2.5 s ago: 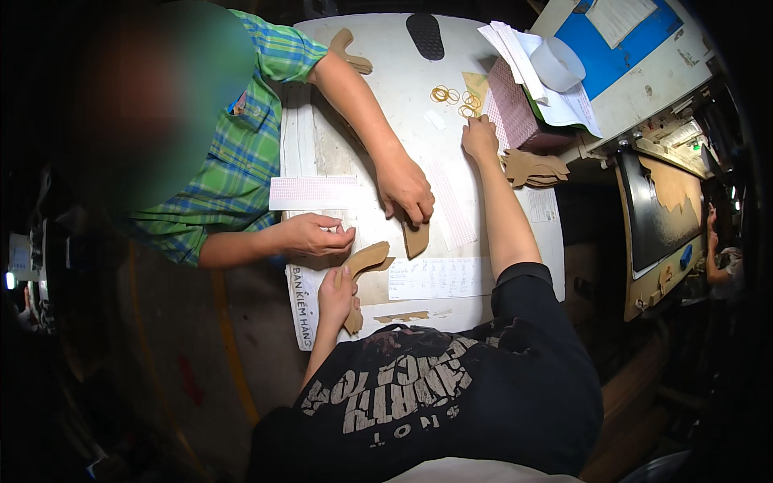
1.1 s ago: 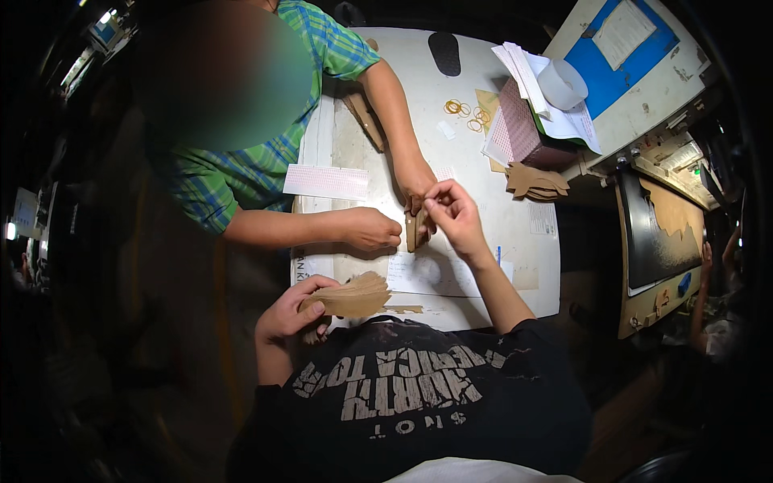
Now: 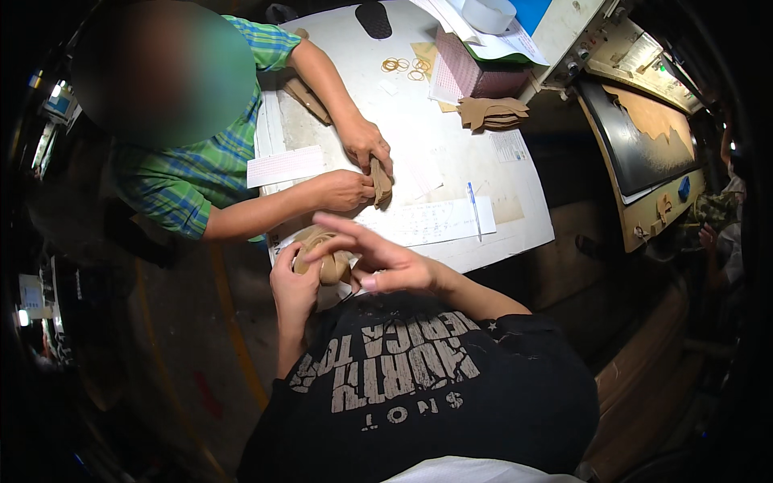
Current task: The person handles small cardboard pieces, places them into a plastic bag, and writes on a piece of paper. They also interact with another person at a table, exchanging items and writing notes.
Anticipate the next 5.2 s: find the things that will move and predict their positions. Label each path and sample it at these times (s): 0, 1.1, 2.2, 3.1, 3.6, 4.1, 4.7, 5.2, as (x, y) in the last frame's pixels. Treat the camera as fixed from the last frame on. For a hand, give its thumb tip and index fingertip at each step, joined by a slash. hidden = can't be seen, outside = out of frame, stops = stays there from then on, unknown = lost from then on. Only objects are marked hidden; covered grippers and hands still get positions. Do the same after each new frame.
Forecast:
stack of curved cardboard pieces: (324, 256) (311, 316) (297, 291) (332, 257) (312, 250) (312, 253) (347, 254) (343, 261)
yellow rubber band: hidden hidden hidden (368, 205) (419, 177) hidden hidden hidden
left hand: (317, 249)/(306, 246) (259, 318)/(301, 303) (235, 291)/(282, 268) (321, 262)/(325, 252) (299, 252)/(305, 255) (297, 255)/(302, 259) (327, 246)/(331, 243) (323, 254)/(307, 245)
right hand: (365, 288)/(320, 216) (347, 226)/(319, 213) (352, 220)/(321, 214) (379, 211)/(366, 181) (419, 176)/(410, 157) (438, 180)/(438, 170) (415, 123)/(411, 122) (358, 96)/(363, 99)

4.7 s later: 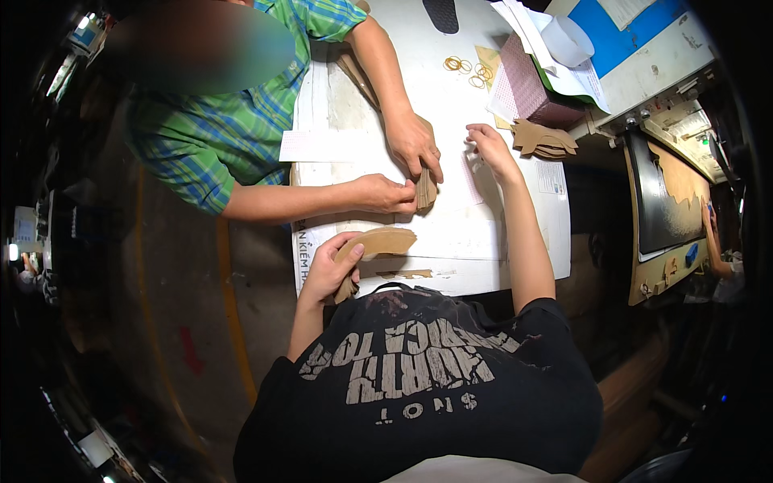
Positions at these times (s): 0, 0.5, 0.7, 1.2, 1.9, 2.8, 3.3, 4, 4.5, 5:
stack of curved cardboard pieces: (368, 245) (362, 251) (359, 256) (356, 260) (356, 264) (338, 252) stops
stack of long slotted cardboard pieces: (359, 78) (359, 78) (359, 78) (359, 78) (375, 94) (404, 189) (387, 253) (406, 268) (428, 294) (430, 301)
left hand: (361, 245)/(363, 240) (351, 247)/(334, 233) (347, 249)/(325, 236) (342, 257)/(326, 254) (339, 259)/(322, 251) (365, 200)/(401, 172) (385, 230)/(408, 211) (400, 242)/(417, 225) (400, 234)/(446, 234) (419, 263)/(442, 244)
right hand: (471, 132)/(466, 129) (415, 85)/(417, 90) (398, 75)/(400, 82) (382, 80)/(388, 71) (382, 81)/(382, 78) (419, 178)/(414, 160) (413, 250)/(409, 209) (421, 245)/(425, 221) (458, 245)/(457, 241) (453, 261)/(439, 243)

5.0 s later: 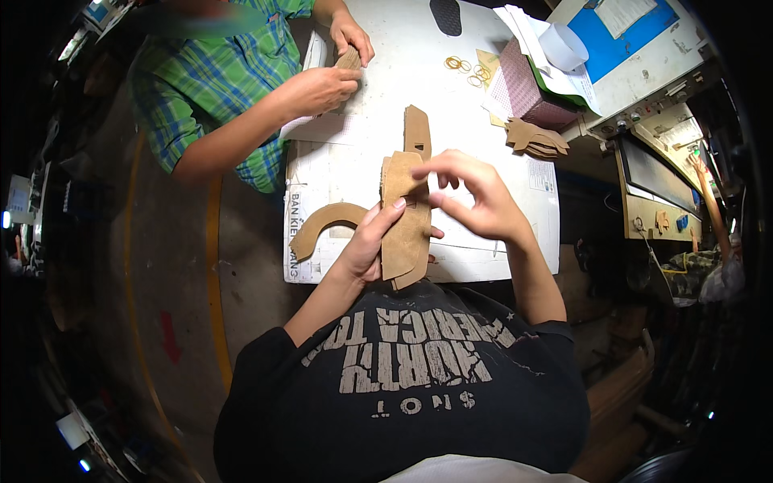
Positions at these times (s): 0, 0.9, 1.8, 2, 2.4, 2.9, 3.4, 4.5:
stack of long slotted cardboard pieces: (405, 220) (378, 216) (375, 192) (367, 194) (378, 199) (375, 199) (363, 210) (355, 246)
stack of curved cardboard pieces: hidden (361, 109) (433, 173) (399, 189) (380, 171) (368, 174) (358, 199) (357, 241)
yellow rubber band: hidden hidden hidden hidden hidden hidden (400, 175) (349, 278)
left hand: (398, 199)/(424, 191) (367, 199)/(391, 185) (368, 199)/(383, 177) (374, 207)/(374, 172) (383, 184)/(371, 156) (386, 191)/(370, 164) (331, 187)/(376, 171) (336, 227)/(373, 214)
right hand: (433, 193)/(420, 172) (348, 93)/(348, 110) (446, 135)/(406, 123) (395, 169)/(376, 150) (397, 178)/(397, 142) (393, 178)/(392, 157) (432, 157)/(412, 149) (428, 341)/(353, 259)

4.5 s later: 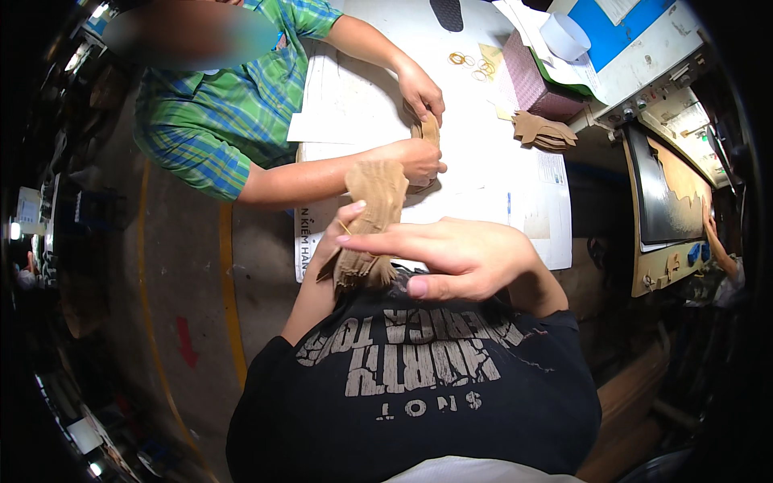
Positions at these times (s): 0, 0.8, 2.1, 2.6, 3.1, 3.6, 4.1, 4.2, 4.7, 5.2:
stack of long slotted cardboard pieces: (370, 223) (369, 228) (393, 219) (375, 211) (359, 226) (361, 215) (370, 224) (374, 224) (358, 208) (351, 193)
stack of curved cardboard pieces: (370, 217) (376, 222) (396, 211) (374, 203) (359, 226) (361, 215) (370, 224) (374, 224) (358, 208) (351, 193)
yellow rubber band: (350, 227) (431, 171) hidden hidden (364, 221) (374, 210) (378, 228) (376, 225) (367, 208) (357, 187)
left hand: (352, 205)/(385, 197) (326, 223)/(370, 196) (393, 232)/(391, 207) (391, 227)/(366, 195) (357, 207)/(373, 215) (366, 197)/(368, 199) (384, 219)/(376, 205) (389, 221)/(379, 204) (356, 198)/(367, 189) (334, 180)/(353, 177)
right hand: (411, 280)/(355, 215) (518, 142)/(456, 119) (370, 279)/(351, 211) (372, 266)/(352, 217) (394, 237)/(373, 210) (402, 218)/(385, 204) (407, 218)/(369, 177) (404, 214)/(378, 172) (381, 226)/(379, 206) (389, 212)/(389, 208)

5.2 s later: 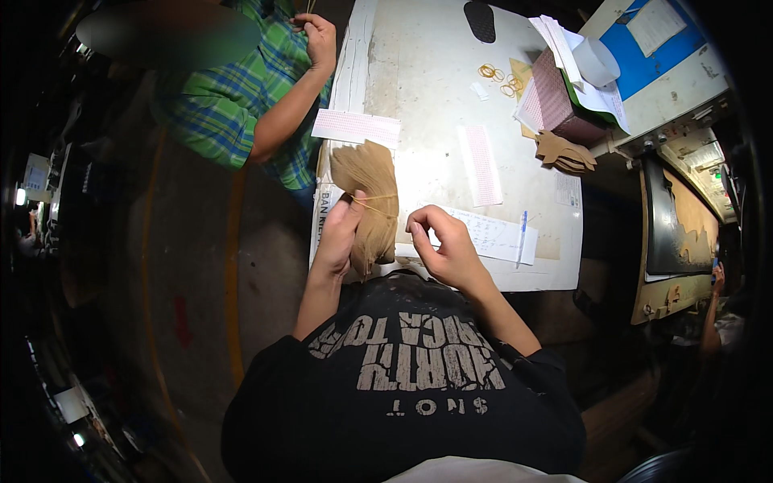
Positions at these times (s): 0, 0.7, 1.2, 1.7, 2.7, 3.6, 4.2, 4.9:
stack of curved cardboard pieces: hidden hidden hidden hidden (386, 179) (386, 179) (370, 168) (364, 148)
stack of long slotted cardboard pieces: (370, 205) (372, 212) (357, 224) (395, 215) (383, 241) (403, 218) (386, 203) (379, 198)
stack of curved cardboard pieces: (370, 205) (372, 212) (357, 224) (395, 215) (383, 241) (403, 218) (386, 203) (379, 198)
yellow rubber band: (377, 199) (374, 218) (357, 223) (365, 228) (379, 238) hidden hidden hidden
blue pen: (522, 237) (522, 237) (522, 237) (522, 237) (526, 220) (495, 216) (491, 214) (487, 214)
white paper form: (486, 235) (486, 235) (486, 235) (486, 235) (486, 235) (486, 235) (466, 217) (465, 203)
left hand: (353, 191)/(372, 188) (358, 200)/(379, 195) (329, 201)/(370, 197) (391, 217)/(395, 201) (359, 204)/(397, 207) (390, 241)/(384, 198) (373, 236)/(367, 198) (361, 234)/(359, 206)
right hand: (412, 232)/(411, 228) (398, 230)/(402, 216) (397, 243)/(400, 228) (399, 216)/(413, 192) (509, 229)/(527, 228) (498, 230)/(502, 223) (496, 229)/(498, 224) (494, 225)/(495, 223)

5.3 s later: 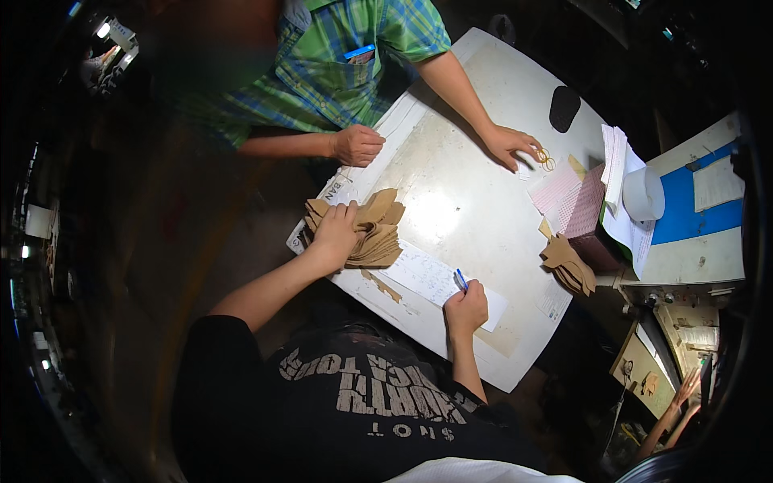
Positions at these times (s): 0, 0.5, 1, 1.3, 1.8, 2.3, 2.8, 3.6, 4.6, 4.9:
stack of curved cardboard pieces: (368, 214) (353, 213) (230, 231) (179, 250) (176, 185) (235, 66) (270, 18) outside outside outside
stack of long slotted cardboard pieces: (372, 242) (366, 238) (254, 248) (206, 273) (196, 219) (242, 101) (271, 44) outside outside outside
stack of curved cardboard pieces: (372, 242) (366, 238) (254, 248) (206, 273) (196, 219) (242, 101) (271, 44) outside outside outside
blue pen: (461, 281) (462, 273) (374, 220) (359, 175) (369, 179) (412, 140) (438, 157) (496, 139) (498, 63) (496, 52)
white paper form: (435, 279) (431, 271) (354, 218) (340, 179) (338, 178) (388, 128) (384, 147) (466, 119) hidden hidden
clear plastic bag: (501, 28) (501, 28) (501, 28) (501, 28) (501, 28) (501, 28) (501, 28) (501, 28) (502, 43) (501, 53)
left hand: (339, 266)/(355, 237) (343, 266)/(348, 242) (249, 267)/(248, 247) (201, 287)/(191, 279) (179, 217)/(186, 207) (221, 91)/(241, 89) (267, 57)/(259, 35) outside outside outside
right hand: (463, 293)/(465, 292) (469, 283)/(471, 283) (395, 228)/(401, 225) (382, 189)/(390, 190) (385, 199)/(392, 198) (418, 162)/(424, 168) (434, 169)/(435, 180) (493, 141)/(497, 155) (493, 67)/(486, 81) (478, 72)/(470, 80)

